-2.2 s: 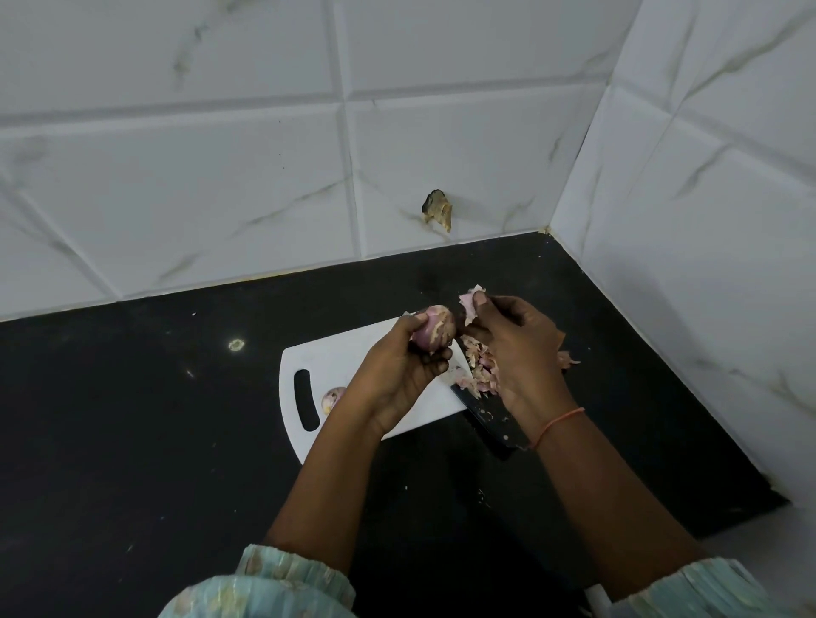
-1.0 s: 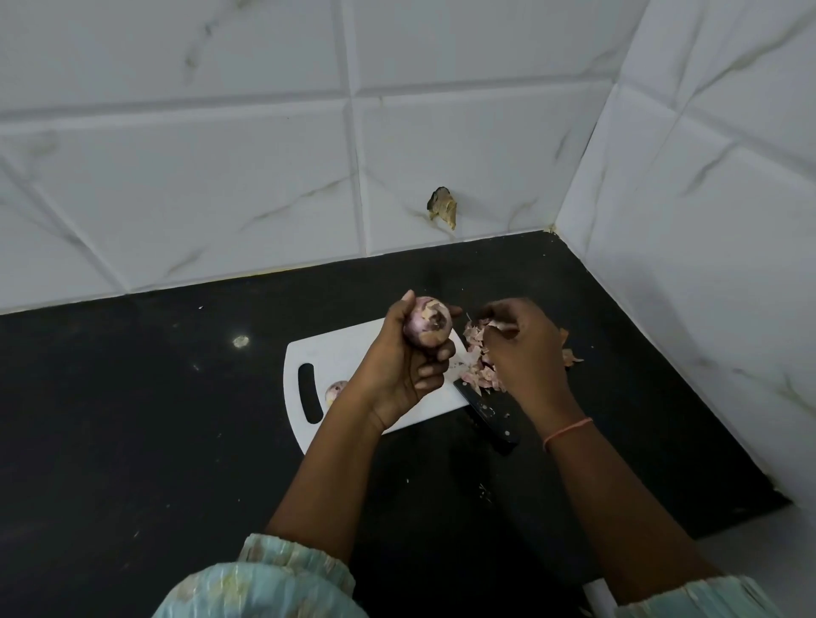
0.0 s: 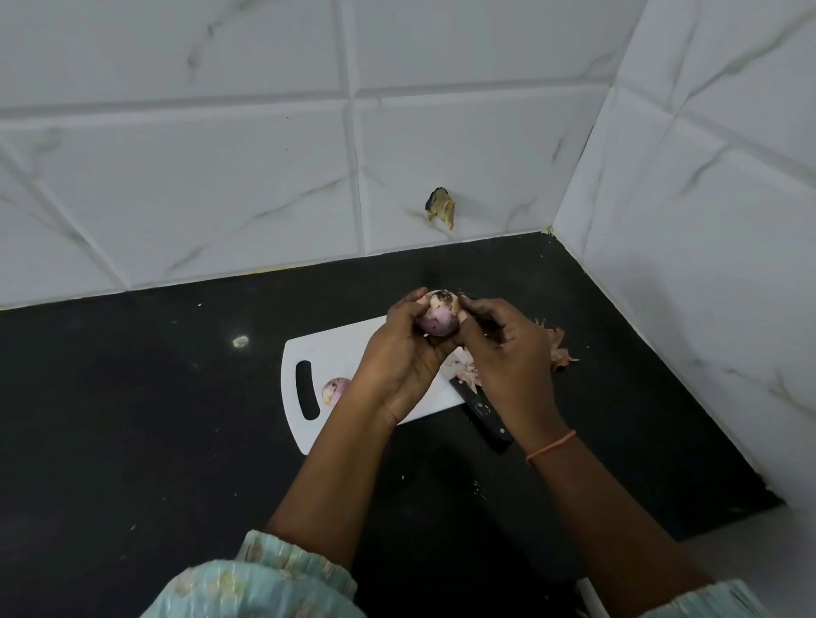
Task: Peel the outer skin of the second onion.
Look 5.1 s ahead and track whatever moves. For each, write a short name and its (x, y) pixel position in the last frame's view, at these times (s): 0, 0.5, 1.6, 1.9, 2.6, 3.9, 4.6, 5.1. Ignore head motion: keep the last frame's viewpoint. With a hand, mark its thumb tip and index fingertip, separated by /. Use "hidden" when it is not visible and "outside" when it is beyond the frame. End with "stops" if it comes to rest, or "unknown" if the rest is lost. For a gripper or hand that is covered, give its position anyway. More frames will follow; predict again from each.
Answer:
red onion: (439, 313) (434, 309) (425, 303) (427, 299) (422, 296) (432, 318) (434, 312) (439, 321)
left hand: (428, 302)/(436, 291) (423, 299)/(429, 284) (422, 296)/(423, 274) (417, 283)/(424, 268) (409, 279)/(417, 264) (418, 305)/(441, 307) (421, 290)/(447, 292) (426, 294)/(451, 308)
right hand: (465, 313)/(461, 304) (453, 308)/(456, 309) (441, 306)/(450, 308) (444, 299)/(451, 289) (448, 295)/(451, 283) (507, 321)/(510, 315) (451, 314)/(448, 300) (454, 309)/(446, 302)

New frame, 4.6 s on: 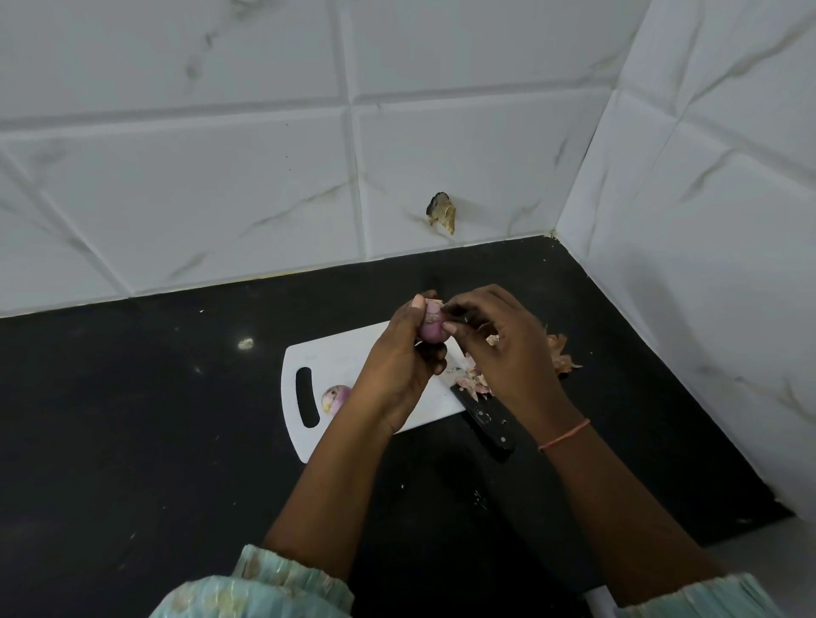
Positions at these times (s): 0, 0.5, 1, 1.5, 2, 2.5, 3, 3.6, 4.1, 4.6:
red onion: (432, 321) (437, 329) (446, 331) (440, 328) (450, 329) (441, 324) (435, 321) (429, 319) (425, 312) (424, 310)
left hand: (419, 299)/(445, 301) (424, 303)/(449, 317) (430, 310)/(463, 327) (428, 304)/(454, 319) (434, 306)/(463, 317) (432, 310)/(456, 295) (433, 312)/(446, 289) (425, 310)/(437, 287) (421, 302)/(434, 278) (419, 300)/(430, 276)
right hand: (449, 323)/(446, 309) (452, 318)/(444, 310) (472, 324)/(462, 310) (458, 316)/(455, 312) (466, 318)/(464, 310) (515, 307)/(519, 297) (452, 327)/(459, 310) (453, 321)/(454, 313) (446, 314)/(450, 300) (452, 311)/(453, 305)

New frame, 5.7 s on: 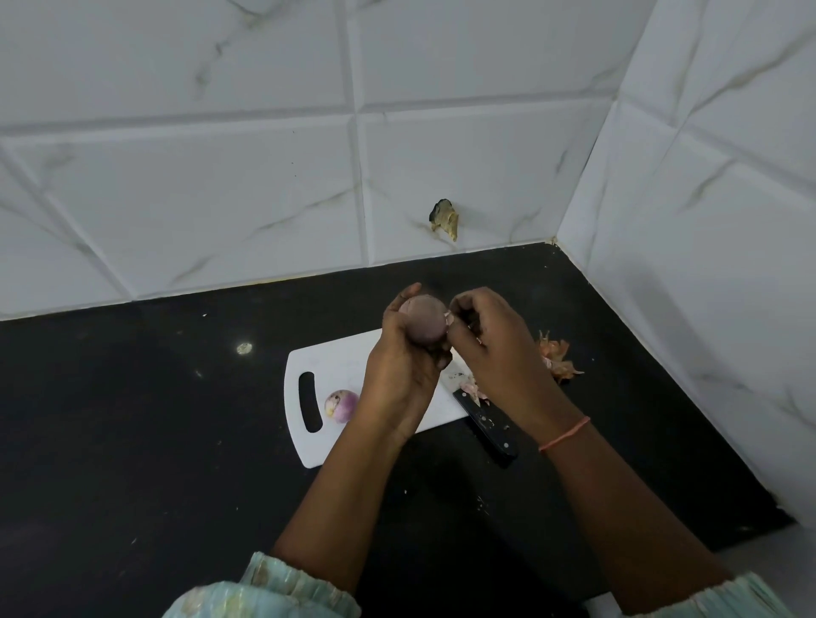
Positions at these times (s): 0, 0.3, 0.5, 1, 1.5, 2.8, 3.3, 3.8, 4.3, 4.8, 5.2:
red onion: (423, 320) (424, 321) (423, 320) (422, 321) (422, 325) (415, 323) (422, 325) (426, 319) (422, 315) (421, 313) (436, 306)
left hand: (416, 313)/(428, 288) (407, 305)/(440, 313) (402, 299)/(443, 308) (405, 289)/(445, 307) (402, 297)/(446, 320) (392, 306)/(442, 318) (392, 301)/(447, 315) (399, 304)/(443, 310) (396, 302)/(433, 304) (400, 310)/(433, 303) (440, 324)/(429, 291)
right hand: (450, 316)/(449, 313) (459, 314)/(447, 314) (481, 309)/(486, 304) (440, 325)/(439, 303) (451, 324)/(443, 321) (442, 325)/(436, 326) (460, 320)/(464, 310) (442, 328)/(446, 323) (440, 325)/(441, 318) (441, 324)/(445, 312) (451, 311)/(451, 286)

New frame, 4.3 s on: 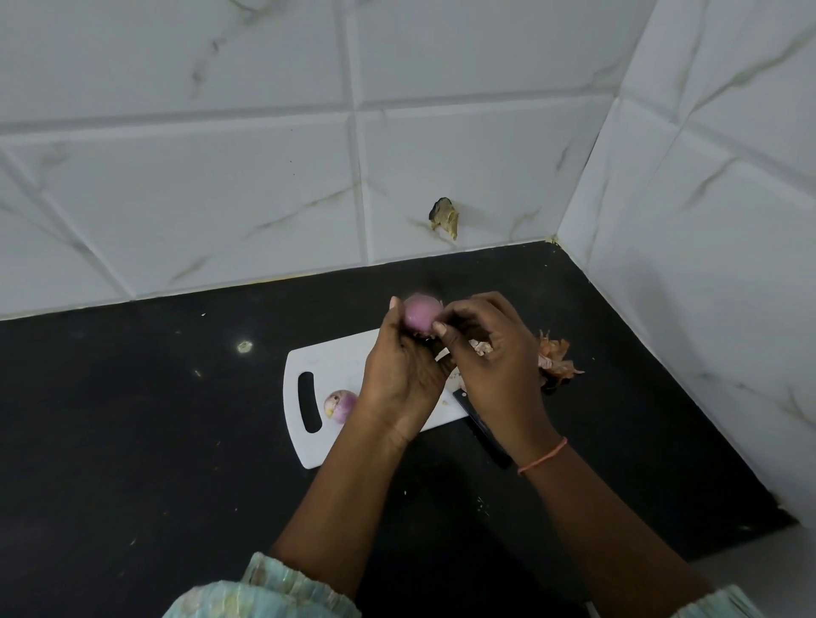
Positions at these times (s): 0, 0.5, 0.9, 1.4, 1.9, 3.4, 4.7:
left hand: (396, 302)/(433, 304) (400, 310)/(433, 303) (440, 325)/(428, 291) (430, 320)/(424, 302) (441, 322)/(424, 309) (396, 307)/(430, 317) (386, 299)/(428, 310)
right hand: (440, 325)/(441, 318) (441, 324)/(445, 312) (451, 311)/(451, 286) (452, 315)/(450, 289) (452, 314)/(451, 289) (487, 306)/(479, 308) (478, 301)/(472, 297)

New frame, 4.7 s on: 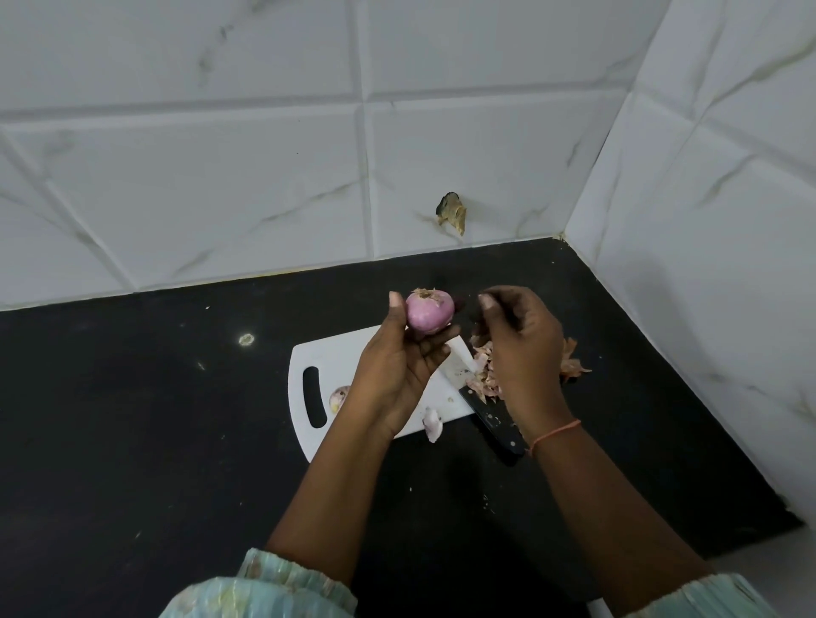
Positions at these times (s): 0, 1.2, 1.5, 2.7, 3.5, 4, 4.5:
red onion: (428, 311) (431, 327) (428, 330) (429, 341) (432, 339) stops
left hand: (395, 295)/(438, 307) (403, 288)/(448, 315) (405, 291)/(447, 319) (403, 310)/(445, 311) (409, 313)/(420, 305) (423, 311)/(451, 316) (426, 318)/(443, 312)
right hand: (489, 298)/(483, 294) (435, 332)/(439, 311) (441, 334)/(439, 307) (499, 337)/(484, 321) (452, 328)/(454, 320) (457, 334)/(453, 322) (448, 330)/(451, 328)

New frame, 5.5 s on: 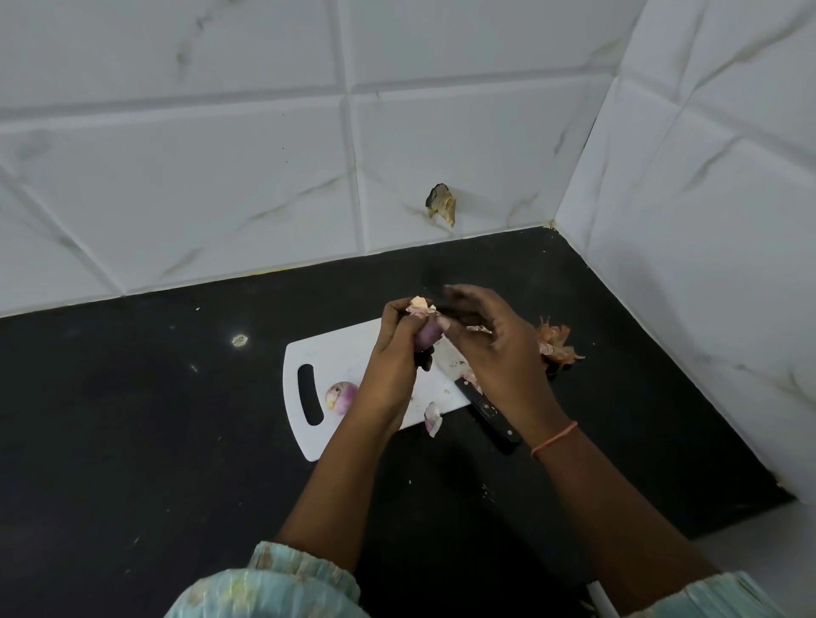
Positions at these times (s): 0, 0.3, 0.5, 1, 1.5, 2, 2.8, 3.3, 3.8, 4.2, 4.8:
red onion: (425, 325) (425, 328) (426, 336) (413, 325) (418, 325) (422, 318) (431, 307) (434, 299) (427, 316) (423, 329) (413, 326)
left hand: (425, 317)/(435, 310) (439, 330)/(434, 313) (420, 326)/(425, 314) (402, 322)/(412, 309) (413, 326)/(420, 301) (406, 306)/(420, 286) (415, 303)/(437, 286) (426, 311)/(434, 278) (406, 295)/(439, 287) (404, 300)/(447, 308) (391, 301)/(438, 304)
right hand: (444, 320)/(446, 291) (432, 337)/(425, 313) (441, 322)/(439, 313) (484, 313)/(494, 317) (438, 325)/(445, 297) (426, 322)/(429, 306) (460, 299)/(454, 294) (454, 297)/(446, 286) (443, 310)/(446, 299) (449, 313)/(445, 309) (445, 308)/(438, 310)

